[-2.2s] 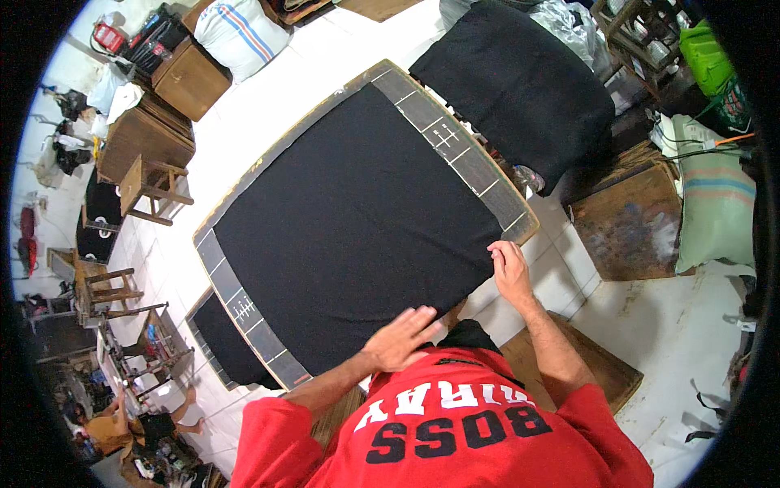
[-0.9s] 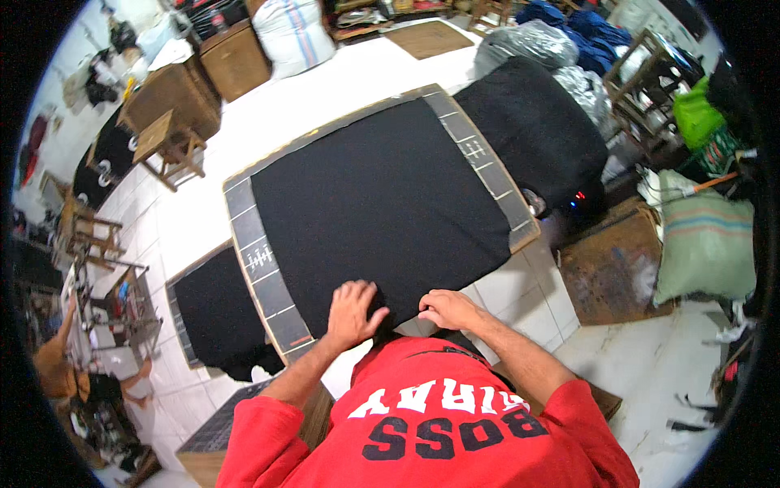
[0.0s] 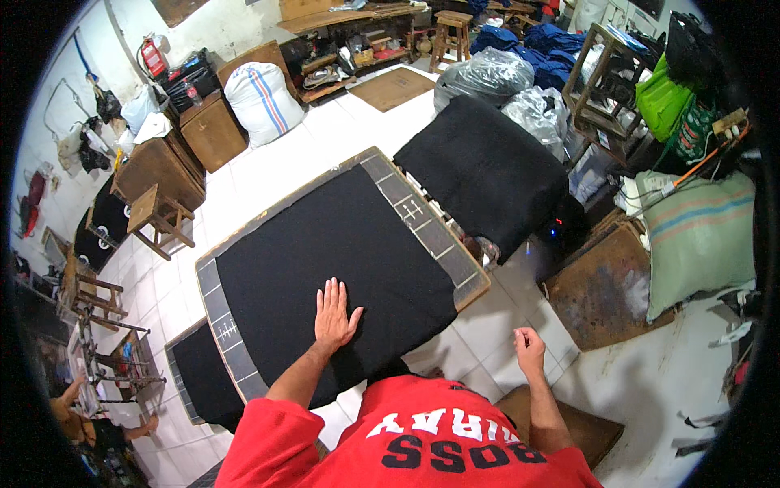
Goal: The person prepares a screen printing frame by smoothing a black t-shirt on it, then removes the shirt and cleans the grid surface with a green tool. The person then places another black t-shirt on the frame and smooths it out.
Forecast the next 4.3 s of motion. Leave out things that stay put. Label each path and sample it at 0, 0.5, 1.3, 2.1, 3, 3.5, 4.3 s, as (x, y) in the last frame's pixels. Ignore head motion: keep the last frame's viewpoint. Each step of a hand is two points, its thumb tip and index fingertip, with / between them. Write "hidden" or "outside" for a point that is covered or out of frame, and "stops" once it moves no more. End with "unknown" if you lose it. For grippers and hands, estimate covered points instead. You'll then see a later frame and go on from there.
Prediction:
left hand: (360, 308)/(340, 282) (381, 276)/(358, 254) (370, 199)/(359, 180) (366, 188)/(365, 172) (410, 254)/(411, 232) (431, 300)/(431, 274) (435, 286)/(426, 254)
right hand: (517, 332)/(516, 333) (467, 271)/(468, 272) (373, 191)/(368, 176) (378, 192)/(384, 191) (422, 240)/(430, 234) (444, 284)/(455, 273) (483, 308)/(496, 300)

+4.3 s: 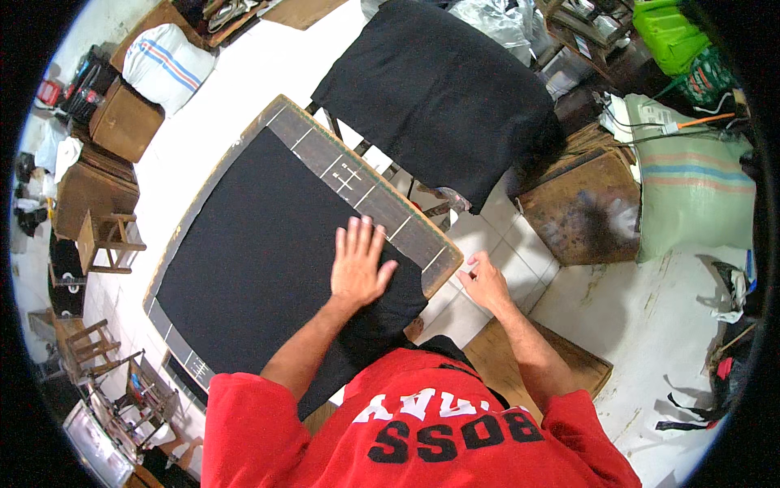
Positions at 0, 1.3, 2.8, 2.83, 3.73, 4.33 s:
left hand: (395, 264)/(377, 226) (429, 367)/(437, 328) (426, 310)/(409, 277) (418, 308)/(398, 276) (367, 414)/(351, 405) (383, 445)/(379, 438)
right hand: (457, 274)/(471, 261) (439, 284)/(441, 278) (467, 268)/(478, 236) (470, 269)/(482, 239) (446, 230)/(450, 208) (327, 360)/(309, 342)

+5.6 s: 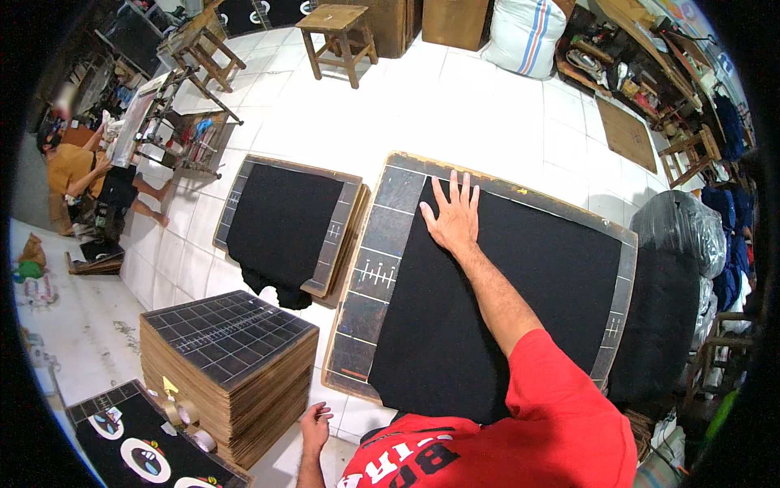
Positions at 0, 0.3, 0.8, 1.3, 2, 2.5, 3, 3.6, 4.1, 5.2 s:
grid-lined printing board: (230, 335) (230, 335) (230, 335) (230, 335) (230, 335) (200, 331) (209, 301) (142, 338) (146, 300) (493, 317)
left hand: (322, 418)/(324, 405) (335, 429)/(337, 417) (334, 421)/(334, 410) (319, 435)/(319, 428) (320, 446)/(319, 439) (300, 458)/(302, 454) (266, 422)/(272, 416) (131, 338)/(146, 308) (163, 386)/(181, 352) (288, 393)/(273, 380)
right hand: (425, 206)/(437, 178) (425, 206)/(433, 178) (428, 200)/(437, 174) (379, 336)/(386, 307) (242, 382)/(234, 371) (227, 375)/(230, 345) (216, 307)/(214, 301) (187, 375)/(162, 376) (344, 335)/(330, 300) (625, 394)/(616, 383)

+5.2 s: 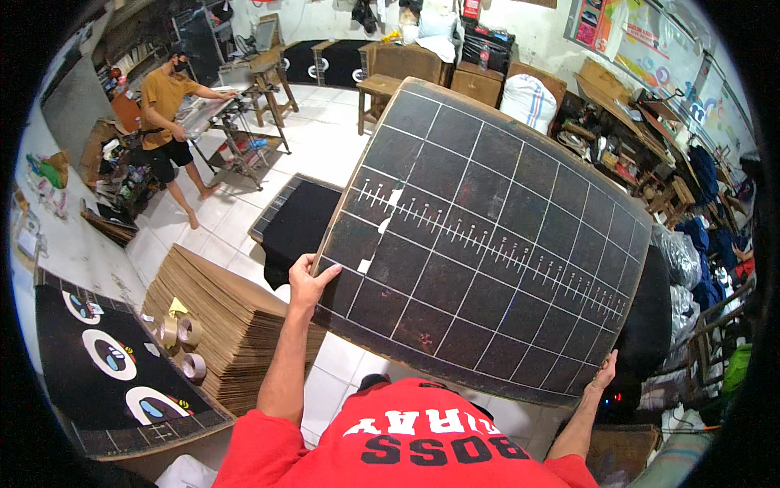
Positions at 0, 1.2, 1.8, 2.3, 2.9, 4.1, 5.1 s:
grid-lined printing board: (490, 244) (491, 272) (488, 269) (488, 271) (492, 263) (490, 251) (486, 248)
left hand: (340, 266)/(328, 260) (367, 269)/(357, 264) (369, 268)/(359, 257) (375, 260)/(363, 265) (382, 260)/(371, 268) (392, 264)/(380, 269) (393, 264)/(381, 268)
right hand: (616, 352)/(605, 348) (594, 327)/(590, 329) (580, 330)/(589, 328) (584, 335)/(591, 330) (450, 283)/(451, 281) (421, 274)/(423, 275) (426, 261)/(428, 259)

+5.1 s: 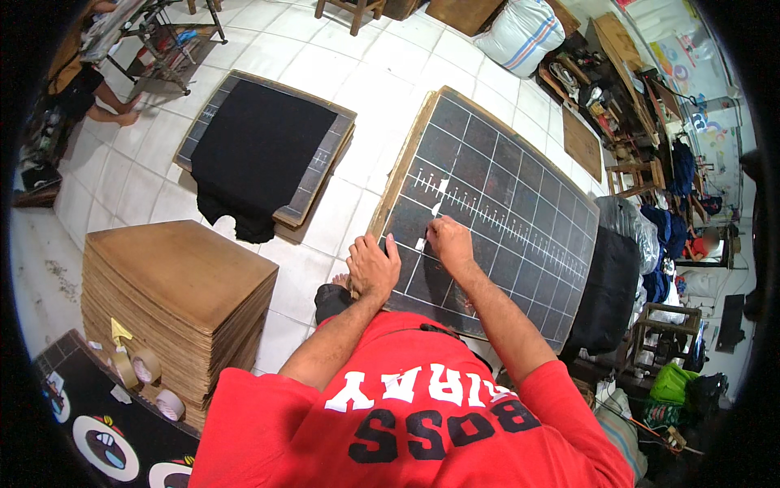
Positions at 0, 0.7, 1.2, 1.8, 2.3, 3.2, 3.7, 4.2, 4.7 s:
right hand: (429, 231)/(432, 229) (436, 217)/(438, 213) (438, 219)/(439, 217) (442, 204)/(446, 203) (445, 192)/(447, 191) (449, 182)/(452, 182) (448, 185)/(450, 183) (454, 185)/(456, 181) (450, 188)/(451, 187)

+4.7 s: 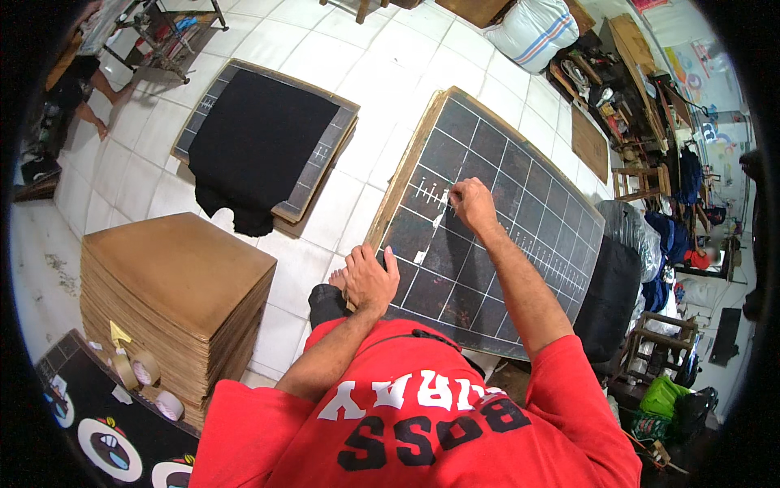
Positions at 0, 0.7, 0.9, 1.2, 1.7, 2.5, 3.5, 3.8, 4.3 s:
grid-lined printing board: (502, 226) (499, 228) (498, 230) (498, 231) (495, 265) stops
green utility knife: hidden hidden hidden hidden hidden hidden (479, 236) (453, 285) (381, 396)
left hand: (388, 250)/(367, 246) (387, 250)/(366, 247) (385, 250)/(365, 248) (385, 248)/(365, 247) (359, 227)/(356, 229) (427, 408)/(413, 407) (423, 407)/(412, 406) (421, 404)/(412, 404) (411, 404)/(403, 402)
right hand: (453, 195)/(454, 194) (456, 196)/(457, 193) (447, 200)/(450, 197) (457, 248)/(450, 246) (447, 358)/(444, 362) (445, 349)/(445, 352) (487, 233)/(490, 226) (477, 243)/(481, 234) (382, 397)/(369, 397)

